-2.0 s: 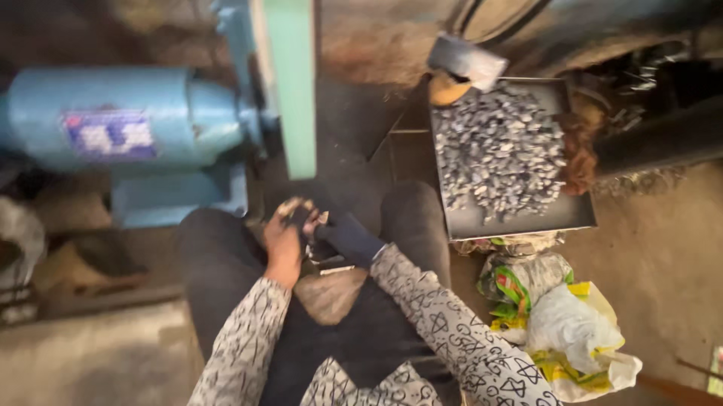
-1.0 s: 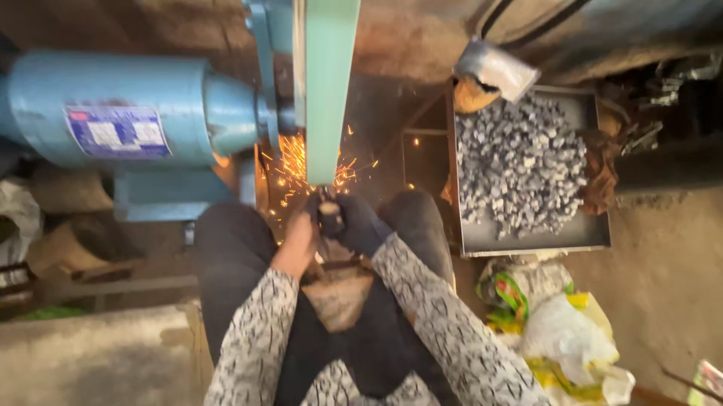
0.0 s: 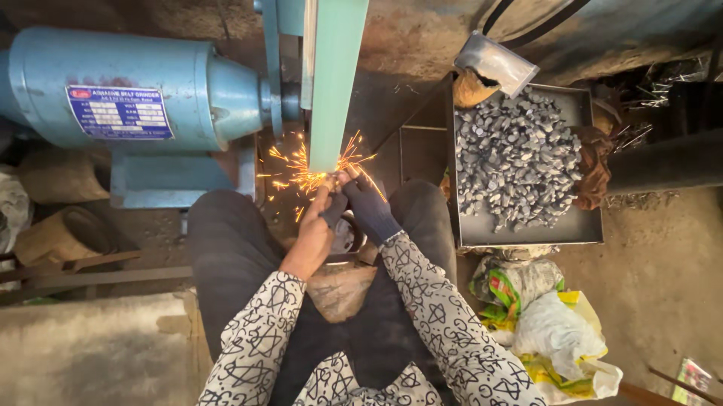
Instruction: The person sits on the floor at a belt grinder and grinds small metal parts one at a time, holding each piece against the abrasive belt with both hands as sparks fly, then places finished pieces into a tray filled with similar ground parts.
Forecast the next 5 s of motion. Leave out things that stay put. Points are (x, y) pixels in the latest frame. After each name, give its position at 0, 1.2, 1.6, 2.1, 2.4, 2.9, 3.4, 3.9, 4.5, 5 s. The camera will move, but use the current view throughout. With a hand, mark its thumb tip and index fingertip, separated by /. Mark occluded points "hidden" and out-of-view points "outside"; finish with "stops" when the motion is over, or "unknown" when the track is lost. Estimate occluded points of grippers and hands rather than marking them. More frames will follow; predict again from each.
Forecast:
small metal part: (336, 179) (325, 201) (332, 180) (331, 197) (324, 181) hidden hidden hidden hidden hidden
left hand: (339, 199)/(340, 178) (312, 195)/(318, 192) (320, 193)/(332, 180) (325, 215)/(330, 189) (318, 197)/(323, 185) (333, 248)/(328, 215) (320, 258)/(327, 229) (330, 239)/(334, 219) (302, 195)/(308, 193) (313, 187)/(327, 183)
right hand: (342, 177)/(337, 181) (324, 212)/(327, 199) (342, 169)/(338, 175) (338, 210)/(343, 212) (331, 200)/(328, 206) (445, 174)/(452, 162) (485, 178)/(499, 155) (450, 180)/(458, 170) (329, 209)/(320, 208) (331, 192)/(327, 197)

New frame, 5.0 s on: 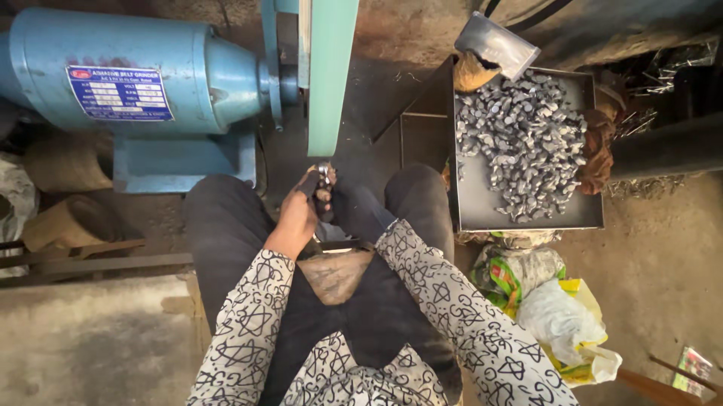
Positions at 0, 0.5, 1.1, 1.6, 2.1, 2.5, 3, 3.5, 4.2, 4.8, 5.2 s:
small metal part: (323, 170) (330, 172) (335, 162) (336, 182) (332, 185) (333, 164) (329, 170) (322, 174) hidden hidden hidden
left hand: (313, 173)/(327, 169) (322, 176)/(331, 171) (335, 182)/(339, 164) (325, 198)/(331, 171) (318, 181)/(321, 175) (323, 175)/(331, 164) (325, 191)/(328, 168) (319, 198)/(310, 175) (339, 226)/(348, 203) (311, 189)/(304, 167) (307, 176)/(319, 175)
right hand: (331, 178)/(327, 183) (334, 184)/(329, 185) (345, 164)/(339, 168) (345, 176)/(340, 184) (330, 190)/(335, 180) (341, 157)/(339, 165) (335, 195)/(331, 197) (329, 191)/(330, 194) (462, 179)/(461, 168) (326, 199)/(318, 206) (327, 184)/(318, 188)

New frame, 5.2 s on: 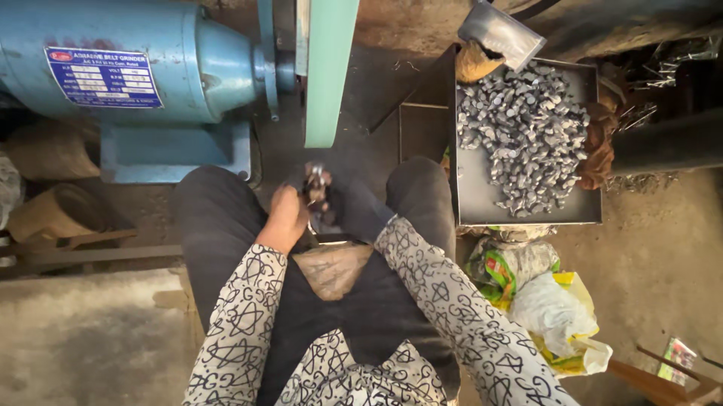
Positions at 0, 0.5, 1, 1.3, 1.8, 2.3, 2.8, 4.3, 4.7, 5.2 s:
small metal part: (315, 171) (329, 163) (329, 162) (333, 159) (328, 178) (335, 155) (325, 156) hidden hidden hidden
small metal part: hidden hidden hidden hidden hidden hidden hidden (320, 187) (314, 193) (323, 159)
left hand: (304, 167)/(316, 166) (319, 169)/(329, 162) (312, 179)/(311, 161) (341, 180)/(329, 160) (312, 179)/(317, 167) (320, 173)/(332, 160) (318, 172)/(320, 160) (304, 191)/(310, 177) (307, 180)/(301, 164) (312, 172)/(323, 162)
right hand: (324, 176)/(314, 179) (334, 166)/(329, 176) (334, 165)/(330, 171) (341, 154)/(336, 155) (328, 183)/(330, 172) (344, 160)/(340, 162) (327, 176)/(322, 181) (327, 185)/(327, 157) (325, 185)/(318, 193) (330, 172)/(325, 178)

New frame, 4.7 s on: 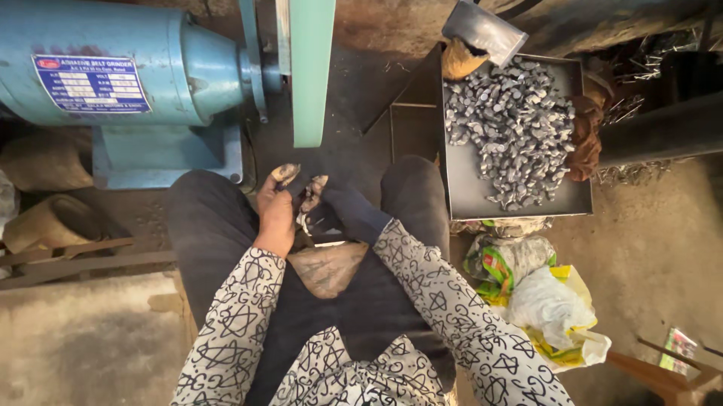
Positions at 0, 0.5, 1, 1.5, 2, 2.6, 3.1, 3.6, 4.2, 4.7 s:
small metal part: (307, 194) (315, 160) (316, 171) (324, 157) (322, 170) (324, 158) (315, 157) hidden hidden hidden
small metal part: hidden hidden hidden hidden hidden hidden hidden hidden (313, 179) (311, 160)
left hand: (300, 181)/(293, 166) (304, 173)/(314, 163) (308, 179)/(316, 171) (318, 186)/(320, 165) (315, 182)/(318, 164) (317, 180)/(319, 160) (315, 167)/(320, 165) (319, 226)/(321, 190) (301, 180)/(306, 167) (304, 168)/(316, 162)
right hand: (318, 186)/(311, 194) (322, 172)/(317, 179) (324, 179)/(320, 177) (332, 157)/(329, 164) (330, 172)/(327, 180) (332, 151)/(328, 153) (321, 177)/(315, 183) (436, 132)/(432, 134) (330, 179)/(329, 176) (319, 167)/(314, 173)

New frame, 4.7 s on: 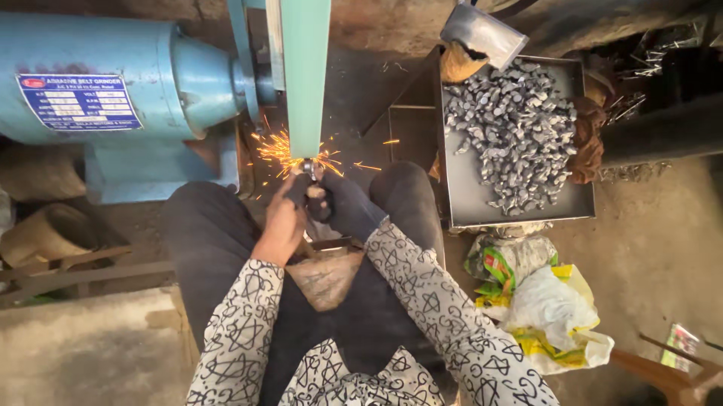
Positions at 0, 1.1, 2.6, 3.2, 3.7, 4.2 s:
small metal part: (308, 167) (324, 165) (311, 165) hidden hidden hidden
small metal part: hidden hidden hidden hidden (309, 189) (309, 168)
left hand: (302, 176)/(314, 169) (325, 196)/(319, 167) (310, 178)/(316, 171) (352, 251)/(354, 218) (305, 198)/(301, 171) (300, 177)/(314, 174)
right hand: (317, 174)/(312, 181) (334, 162)/(329, 168) (317, 186)/(311, 190) (454, 160)/(452, 143) (321, 188)/(314, 188) (317, 174)/(309, 180)

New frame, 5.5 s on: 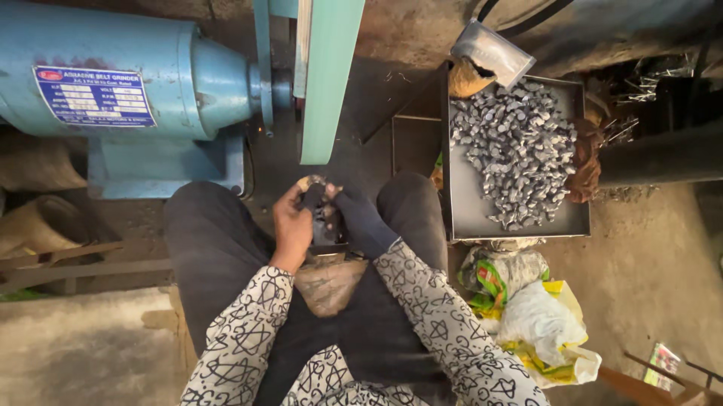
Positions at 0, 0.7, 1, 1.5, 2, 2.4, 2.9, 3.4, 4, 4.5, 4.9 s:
small metal part: (322, 186) (324, 171) (323, 171) (312, 175) hidden hidden hidden hidden hidden hidden hidden
small metal part: hidden hidden hidden hidden hidden (367, 172) (307, 185) (320, 178) (326, 170) (323, 184) (322, 168)
left hand: (320, 192)/(321, 176) (310, 185)/(321, 176) (317, 189)/(319, 173) (316, 181)/(318, 173) (328, 265)/(345, 227) (328, 223)/(333, 194) (301, 183)/(313, 182) (309, 181)/(322, 180) (318, 187)/(320, 174) (319, 187)/(321, 182) (312, 183)/(318, 170)
right hand: (334, 183)/(326, 195) (330, 169)/(329, 177) (335, 174)/(330, 179) (318, 190)/(314, 196) (459, 166)/(463, 151) (376, 176)/(377, 172) (318, 189)/(310, 196) (322, 181)/(317, 188) (333, 172)/(327, 178) (329, 185)/(324, 195) (333, 168)/(329, 171)

